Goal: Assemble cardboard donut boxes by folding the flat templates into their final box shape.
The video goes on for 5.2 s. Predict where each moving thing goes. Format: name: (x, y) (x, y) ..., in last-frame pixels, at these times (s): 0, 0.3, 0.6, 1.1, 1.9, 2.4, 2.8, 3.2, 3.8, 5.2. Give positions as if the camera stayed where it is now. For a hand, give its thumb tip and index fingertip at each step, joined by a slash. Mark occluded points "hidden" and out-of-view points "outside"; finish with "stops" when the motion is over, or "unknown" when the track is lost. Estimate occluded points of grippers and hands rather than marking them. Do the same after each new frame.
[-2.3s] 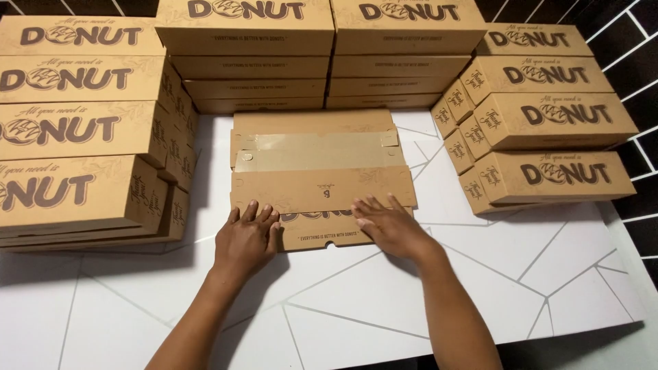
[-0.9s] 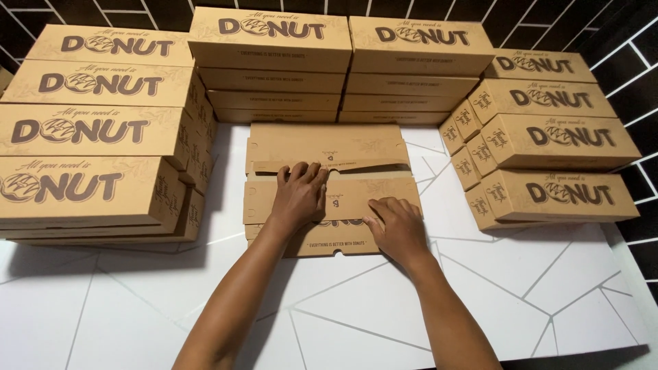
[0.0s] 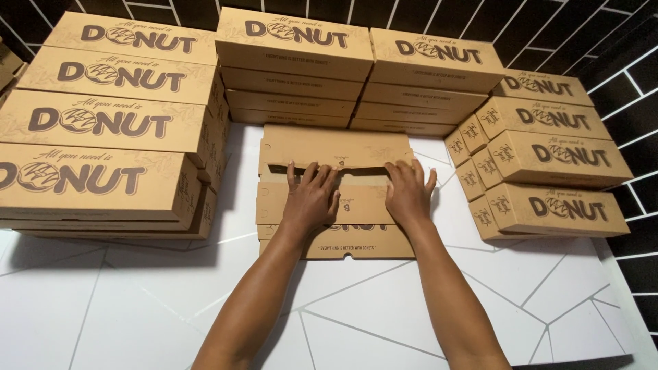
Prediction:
left hand: (337, 194)/(336, 169) (335, 194)/(333, 174) (316, 183)/(314, 168) (331, 184)/(333, 168) (326, 180)/(330, 166) (338, 182)/(341, 166) (303, 176)/(305, 162) (330, 179)/(328, 163) (313, 203)/(306, 163) (315, 174)/(323, 165)
right hand: (391, 187)/(387, 166) (364, 191)/(356, 177) (360, 188)/(356, 173) (343, 181)/(340, 168) (364, 179)/(362, 166) (355, 178)/(354, 164) (389, 179)/(387, 166) (362, 178)/(361, 167) (348, 192)/(357, 170) (346, 231)/(346, 214)

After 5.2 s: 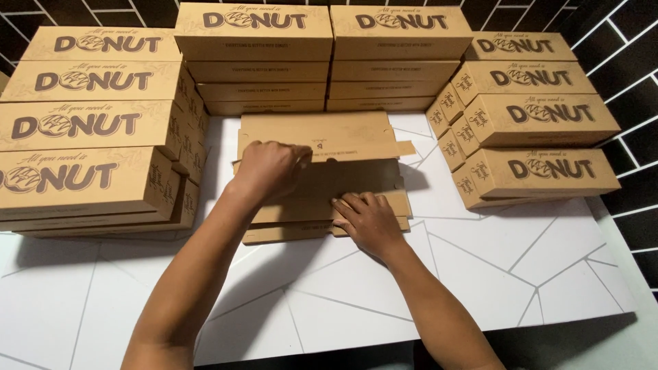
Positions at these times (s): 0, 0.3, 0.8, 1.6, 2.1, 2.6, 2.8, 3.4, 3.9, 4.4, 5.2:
left hand: (296, 167)/(304, 158) (296, 215)/(306, 202) (313, 192)/(314, 184) (302, 186)/(306, 170) (276, 179)/(281, 162) (300, 177)/(308, 162) (280, 179)/(283, 162) (303, 179)/(310, 163) (307, 176)/(316, 161) (324, 178)/(329, 162) (313, 178)/(319, 163)
right hand: (335, 221)/(335, 204) (334, 227)/(342, 223) (340, 196)/(337, 177) (346, 175)/(351, 161) (368, 174)/(368, 162) (344, 176)/(340, 162) (369, 174)/(368, 160) (363, 177)/(361, 164) (366, 176)/(364, 164) (343, 175)/(341, 162) (341, 178)/(340, 165)

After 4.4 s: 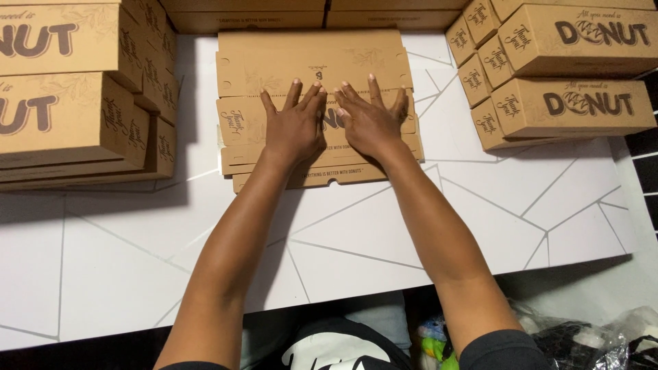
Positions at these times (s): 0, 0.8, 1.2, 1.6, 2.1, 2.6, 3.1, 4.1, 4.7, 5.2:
flat cardboard donut box template: (316, 97) (315, 98) (313, 98) (311, 96) (308, 98) (306, 105) (307, 104) (303, 103) (309, 107) (305, 108)
left hand: (317, 115)/(323, 94) (304, 114)/(311, 96) (290, 118)/(296, 97) (273, 115)/(280, 97) (296, 118)/(301, 98) (247, 160)/(232, 121) (219, 174)/(220, 129) (246, 103)/(239, 80) (302, 170)/(279, 116) (299, 170)/(277, 116)
right hand: (340, 111)/(337, 94) (338, 115)/(336, 99) (345, 115)/(345, 99) (358, 116)/(354, 99) (328, 120)/(324, 101) (390, 131)/(394, 112) (398, 169)/(403, 121) (400, 171)/(385, 165) (401, 169)/(399, 159) (398, 177)/(415, 161)

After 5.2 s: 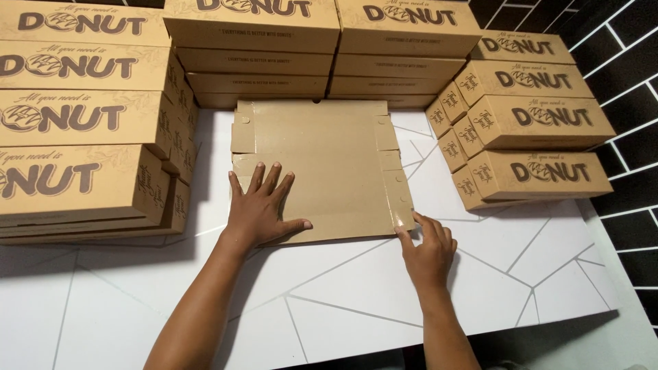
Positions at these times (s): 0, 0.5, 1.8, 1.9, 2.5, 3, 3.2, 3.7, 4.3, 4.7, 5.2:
right hand: (398, 230)/(413, 216) (364, 240)/(382, 216) (371, 240)/(381, 207) (373, 250)/(384, 215) (380, 231)/(386, 211) (378, 225)/(382, 205) (388, 240)/(383, 217) (390, 209)/(416, 191) (380, 203)/(380, 186) (381, 212)/(380, 194) (378, 209)/(378, 192)

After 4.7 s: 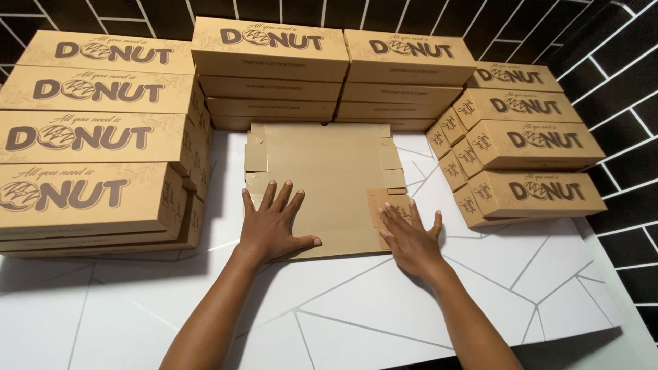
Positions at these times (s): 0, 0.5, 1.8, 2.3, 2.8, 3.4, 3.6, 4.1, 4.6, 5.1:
right hand: (382, 229)/(381, 212) (380, 226)/(379, 210) (375, 228)/(373, 209) (379, 226)/(381, 209) (380, 214)/(404, 184) (374, 204)/(376, 186) (372, 204)/(373, 185) (369, 208)/(369, 192) (372, 214)/(370, 198) (375, 211)/(374, 195)

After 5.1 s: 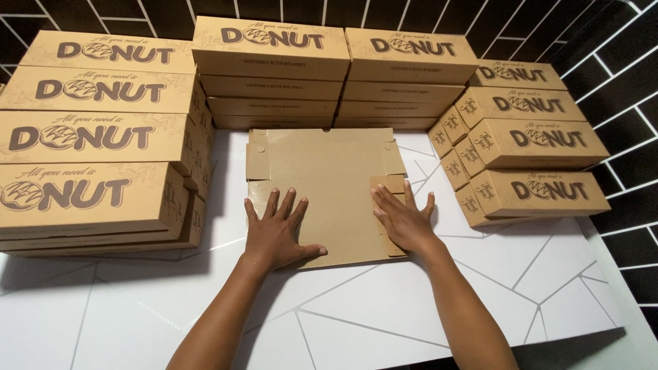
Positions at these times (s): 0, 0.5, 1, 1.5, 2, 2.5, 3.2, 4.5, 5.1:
right hand: (376, 210)/(376, 194) (385, 203)/(386, 188) (384, 193)/(395, 165) (373, 192)/(379, 164) (360, 179)/(370, 156) (363, 173)/(372, 160) (367, 168)/(374, 154) (370, 153)/(374, 143) (371, 162)/(373, 151)

